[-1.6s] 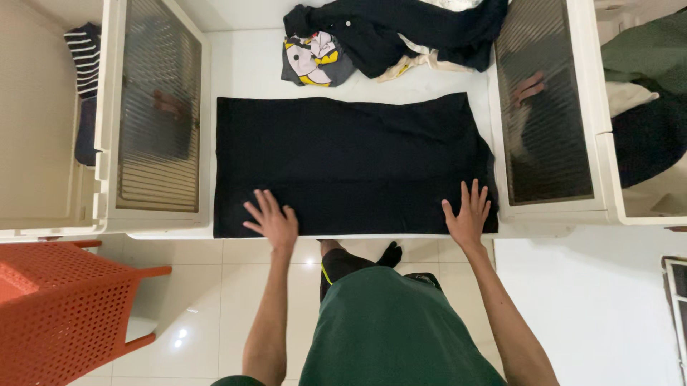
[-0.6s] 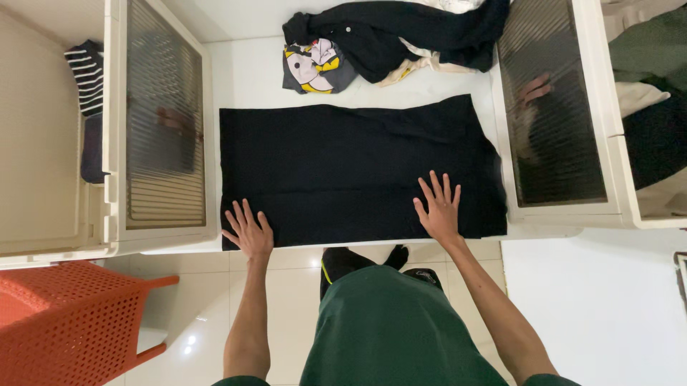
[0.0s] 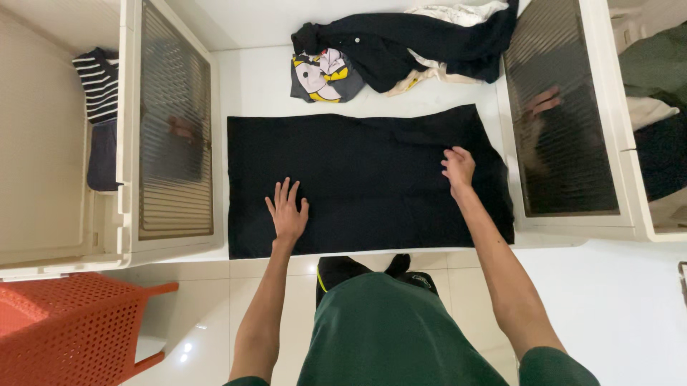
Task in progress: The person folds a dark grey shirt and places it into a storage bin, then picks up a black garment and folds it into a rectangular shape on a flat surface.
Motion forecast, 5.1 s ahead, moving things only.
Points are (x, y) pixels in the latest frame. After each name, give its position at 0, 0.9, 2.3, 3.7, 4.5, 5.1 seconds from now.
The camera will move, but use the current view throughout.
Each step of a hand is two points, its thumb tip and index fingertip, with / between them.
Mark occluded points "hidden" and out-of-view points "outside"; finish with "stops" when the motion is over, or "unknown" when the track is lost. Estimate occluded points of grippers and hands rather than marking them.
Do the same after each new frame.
black t-shirt: (368, 183) (368, 190) (367, 207) (365, 204) (369, 200) (367, 192)
left hand: (304, 201)/(295, 183) (351, 159)/(349, 154) (218, 180)/(243, 165) (242, 184)/(219, 162) (231, 192)/(229, 158) (233, 177)/(229, 143)
right hand: (452, 148)/(453, 144) (460, 133)/(461, 135) (473, 200)/(470, 199) (492, 175)/(487, 172) (485, 173)/(490, 140) (490, 167)/(494, 133)

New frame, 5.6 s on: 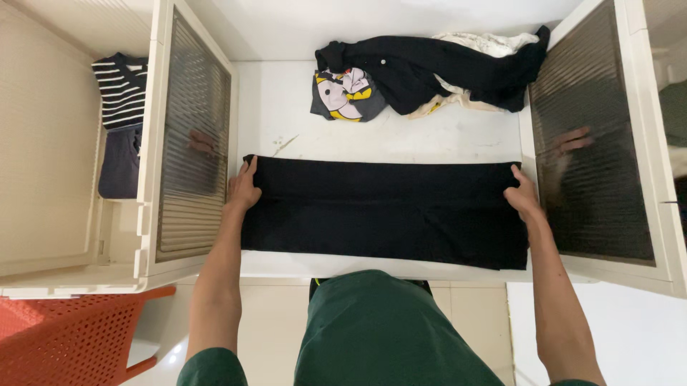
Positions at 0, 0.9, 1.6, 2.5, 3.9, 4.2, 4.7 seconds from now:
left hand: (251, 192)/(254, 157) (278, 174)/(276, 148) (286, 182)/(275, 164) (377, 234)/(367, 210) (438, 268)/(429, 246) (443, 269)/(439, 257) (432, 262)/(430, 259)
right hand: (512, 197)/(516, 168) (474, 190)/(487, 172) (444, 187)/(452, 168) (449, 216)/(452, 197) (476, 264)/(478, 266) (490, 263)/(475, 262) (495, 265)/(503, 255)

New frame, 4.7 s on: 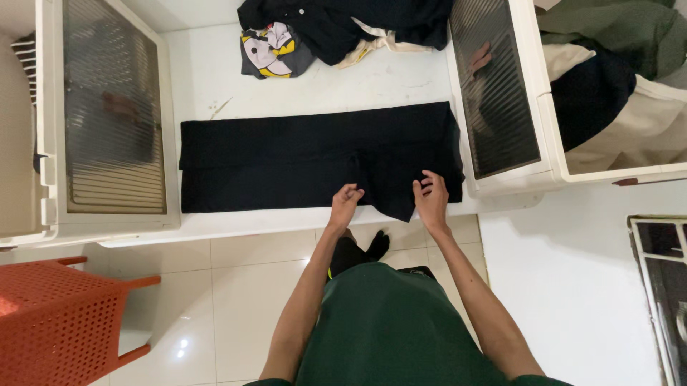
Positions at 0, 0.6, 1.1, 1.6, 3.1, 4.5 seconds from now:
left hand: (362, 191)/(361, 190) (357, 208)/(367, 188) (361, 196)/(365, 186) (365, 190)/(366, 181) (364, 132)/(357, 125) (357, 135)/(360, 113)
right hand: (416, 181)/(423, 171) (423, 178)/(424, 169) (410, 190)/(406, 187) (422, 181)/(415, 165) (414, 133)/(421, 117) (412, 142)/(418, 105)

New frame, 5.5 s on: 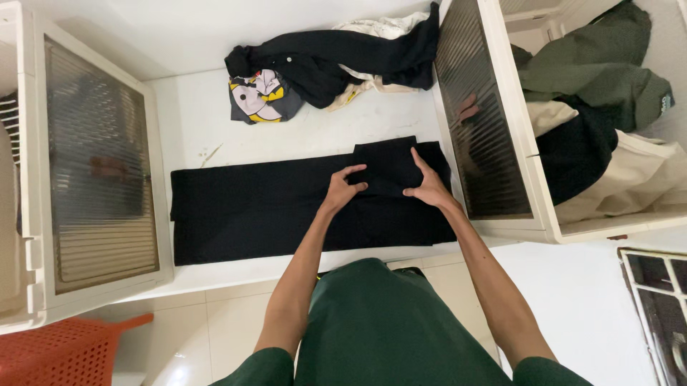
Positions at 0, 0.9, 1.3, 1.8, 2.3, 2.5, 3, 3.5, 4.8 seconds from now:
left hand: (367, 187)/(366, 166) (371, 197)/(362, 160) (359, 186)/(357, 162) (356, 187)/(357, 166) (365, 208)/(368, 184) (366, 208)/(370, 185) (349, 244)/(343, 222) (322, 264)/(317, 244) (235, 244)/(215, 228)
right hand: (404, 195)/(412, 147) (409, 185)/(418, 154) (412, 189)/(416, 157) (421, 183)/(427, 164) (372, 196)/(373, 181) (387, 210)/(389, 191) (410, 219)/(418, 197) (406, 221)/(415, 200) (393, 219)/(398, 192)

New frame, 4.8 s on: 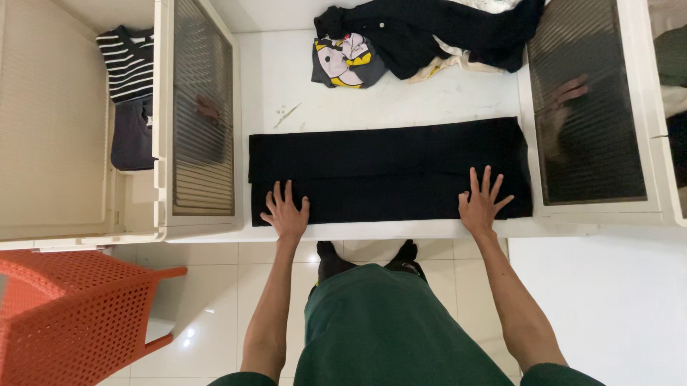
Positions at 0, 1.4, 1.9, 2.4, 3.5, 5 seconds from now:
black t-shirt: (390, 174) (390, 174) (389, 176) (388, 176) (388, 174) (354, 173)
left hand: (306, 201)/(288, 183) (270, 190)/(253, 180) (266, 184)/(267, 167) (262, 183)/(267, 174) (257, 173)/(252, 156) (285, 160)/(274, 103)
right hand: (464, 195)/(473, 169) (466, 198)/(479, 176) (466, 198)/(479, 175) (466, 199)/(480, 176) (478, 177)/(487, 159) (426, 187)/(439, 167)

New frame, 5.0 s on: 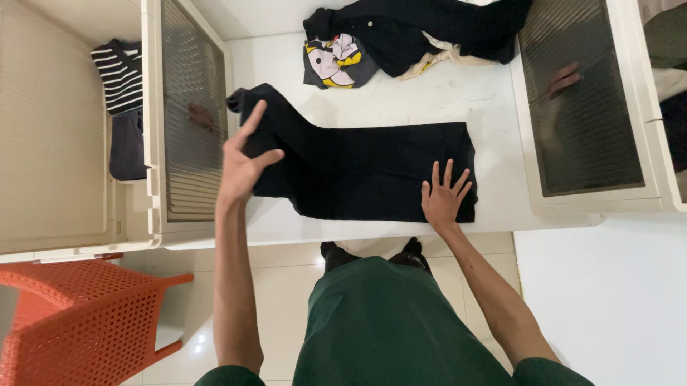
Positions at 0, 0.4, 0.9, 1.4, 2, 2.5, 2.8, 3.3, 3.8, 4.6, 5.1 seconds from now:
black t-shirt: (349, 172) (391, 173) (402, 173) (405, 168) (412, 176) (398, 182) (399, 185) (398, 189) (401, 178) (398, 174) (401, 172)
left hand: (280, 160)/(266, 103) (394, 180)/(400, 127) (447, 180)/(453, 137) (473, 191)/(483, 158) (354, 221)/(357, 204) (337, 230)/(336, 218) (337, 235)/(342, 229) (337, 235)/(338, 231) (328, 181)/(326, 169) (329, 137)/(326, 130) (379, 177)/(371, 153)
right hand: (424, 184)/(437, 163) (430, 187)/(437, 168) (488, 173)/(479, 171) (492, 169)/(481, 168) (483, 179)/(485, 170) (462, 211)/(469, 198) (468, 220)/(473, 210) (467, 226)/(467, 218) (480, 182)/(478, 180) (460, 130)/(469, 133) (388, 181)/(391, 157)

